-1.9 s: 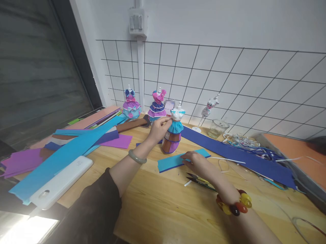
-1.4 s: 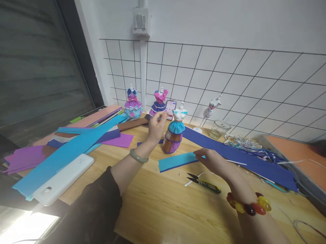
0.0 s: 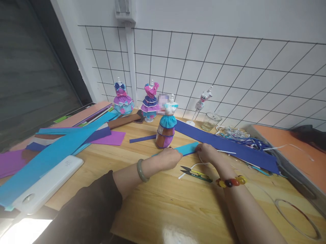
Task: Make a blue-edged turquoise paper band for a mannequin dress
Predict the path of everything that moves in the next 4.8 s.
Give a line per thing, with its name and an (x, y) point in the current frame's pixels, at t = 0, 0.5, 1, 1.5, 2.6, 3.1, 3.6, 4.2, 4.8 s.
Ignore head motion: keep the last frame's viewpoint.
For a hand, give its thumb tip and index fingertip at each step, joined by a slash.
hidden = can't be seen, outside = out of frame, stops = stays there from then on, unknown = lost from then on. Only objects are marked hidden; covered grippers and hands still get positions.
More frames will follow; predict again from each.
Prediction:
turquoise paper band with blue edge: (185, 150) (185, 150) (185, 150) (184, 150) (183, 151) (187, 150) (186, 150) (177, 158) (180, 158)
left hand: (174, 159)/(178, 160) (174, 161)/(182, 161) (174, 161)/(180, 162) (175, 162)/(181, 162) (176, 162)/(181, 162) (179, 156)/(177, 154) (177, 159)/(175, 153) (186, 160)/(182, 158) (200, 151)/(199, 143)
right hand: (194, 150)/(196, 150) (193, 151)/(196, 153) (193, 151)/(196, 153) (192, 151)/(196, 153) (192, 151)/(196, 153) (199, 145)/(200, 150) (198, 145)/(200, 149) (197, 141)/(199, 150) (204, 140)/(195, 134)

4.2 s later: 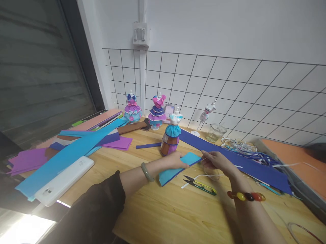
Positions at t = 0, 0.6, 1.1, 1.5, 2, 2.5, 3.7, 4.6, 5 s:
turquoise paper band with blue edge: (180, 167) (183, 165) (193, 175) (203, 152) (204, 169) (197, 149) (174, 192) (197, 155) (204, 143)
left hand: (189, 169)/(186, 167) (202, 159)/(201, 152) (208, 166)/(210, 153) (210, 171)/(206, 150) (189, 130)/(191, 136) (181, 127)/(181, 130) (204, 163)/(200, 137) (186, 170)/(188, 168) (176, 146)/(175, 148)
right hand: (201, 151)/(203, 160) (207, 150)/(198, 144) (204, 145)/(200, 136) (209, 146)/(203, 147) (199, 158)/(197, 158) (201, 150)/(201, 148) (199, 147)/(198, 152) (224, 142)/(224, 145) (235, 138)/(235, 139)

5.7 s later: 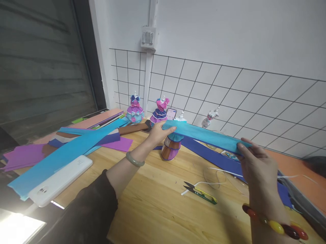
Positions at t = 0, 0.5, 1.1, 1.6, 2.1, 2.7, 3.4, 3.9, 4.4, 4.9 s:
turquoise paper band with blue edge: (205, 136) (207, 135) (210, 136) (205, 146) (206, 151) (205, 151) (206, 154) stops
small mannequin in turquoise, brown and purple dress: (174, 139) (174, 138) (175, 142) (182, 156) (187, 162) stops
left hand: (177, 128)/(175, 124) (179, 127)/(175, 123) (180, 127)/(175, 126) (192, 139)/(187, 137) (200, 149)/(195, 145) (199, 143)/(199, 144) (200, 147)/(195, 149) (200, 146)/(195, 147) (199, 145)/(196, 147) (200, 146)/(194, 148)
right hand: (237, 144)/(241, 139) (239, 144)/(242, 145) (244, 144)/(247, 142) (228, 145)/(230, 138) (209, 155)/(213, 159) (212, 153)/(215, 159) (214, 153)/(216, 156) stops

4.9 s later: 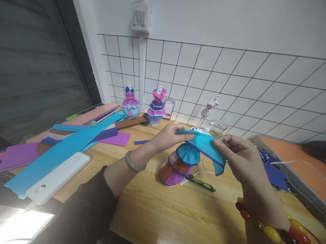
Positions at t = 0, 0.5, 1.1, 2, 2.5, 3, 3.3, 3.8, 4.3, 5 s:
turquoise paper band with blue edge: (204, 144) (203, 143) (202, 139) (203, 135) (198, 140) (199, 139) (199, 141) (194, 147) (177, 166) (158, 198)
small mannequin in turquoise, brown and purple dress: (185, 156) (185, 154) (184, 153) (177, 137) (177, 137) (176, 134) (178, 135) (178, 130) stops
left hand: (198, 137)/(192, 139) (197, 136)/(191, 138) (195, 142)/(195, 135) (181, 130)/(174, 119) (180, 129)/(175, 121) (178, 126)/(173, 121) (180, 126)/(177, 121) (173, 124)/(171, 122) (164, 151)/(162, 151) (158, 152)/(158, 149)
right hand: (214, 142)/(216, 146) (213, 142)/(215, 145) (211, 140)/(213, 144) (216, 140)/(217, 142) (209, 142)/(211, 144) (210, 141)/(212, 144) (207, 141)/(209, 143) (200, 145)/(201, 147) (177, 163)/(178, 163) (160, 207)/(163, 214)

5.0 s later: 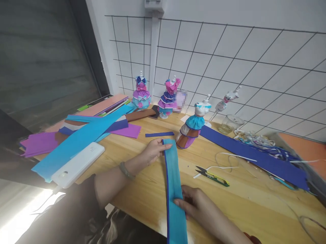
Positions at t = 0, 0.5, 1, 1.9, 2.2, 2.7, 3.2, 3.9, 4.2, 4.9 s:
turquoise paper band with blue edge: (174, 190) (170, 192) (165, 192) (147, 192) (147, 194) stops
yellow and black thread snips: (213, 177) (207, 174) (212, 169) (186, 170) (186, 172) (185, 172) (185, 172) (184, 170) stops
left hand: (172, 145)/(171, 142) (176, 149)/(173, 150) (175, 146)/(172, 149) (181, 163)/(180, 166) (181, 166)/(180, 169) (182, 166)/(180, 169) (182, 167)/(181, 169) (181, 166)/(180, 169) (182, 167)/(178, 170) (181, 168)/(176, 172)
right hand: (176, 198)/(179, 204) (214, 184)/(207, 179) (216, 175)/(213, 170) (185, 167)/(184, 176) (185, 168)/(183, 176) (184, 168)/(183, 177) (184, 168)/(184, 178) (183, 169)/(182, 176) stops

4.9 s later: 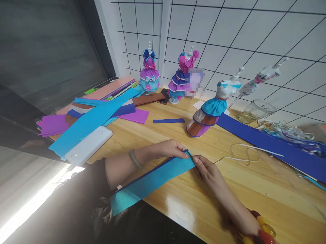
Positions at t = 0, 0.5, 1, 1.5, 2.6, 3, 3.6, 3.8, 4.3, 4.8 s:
turquoise paper band with blue edge: (153, 180) (153, 181) (155, 180) (157, 177) (198, 154) (202, 159) (196, 158) (196, 158) stops
yellow and black thread snips: (194, 161) (193, 160) (214, 149) hidden (231, 154) stops
left hand: (192, 158)/(185, 161) (193, 160)/(186, 162) (192, 156)/(186, 159) (190, 151)/(189, 151) (176, 127)/(174, 127) (172, 141)/(172, 132) (164, 144)/(169, 133) (168, 138)/(169, 128) (180, 155)/(176, 152) (179, 155)/(176, 152)
right hand: (194, 158)/(190, 165) (192, 158)/(190, 165) (214, 151)/(211, 153) unknown

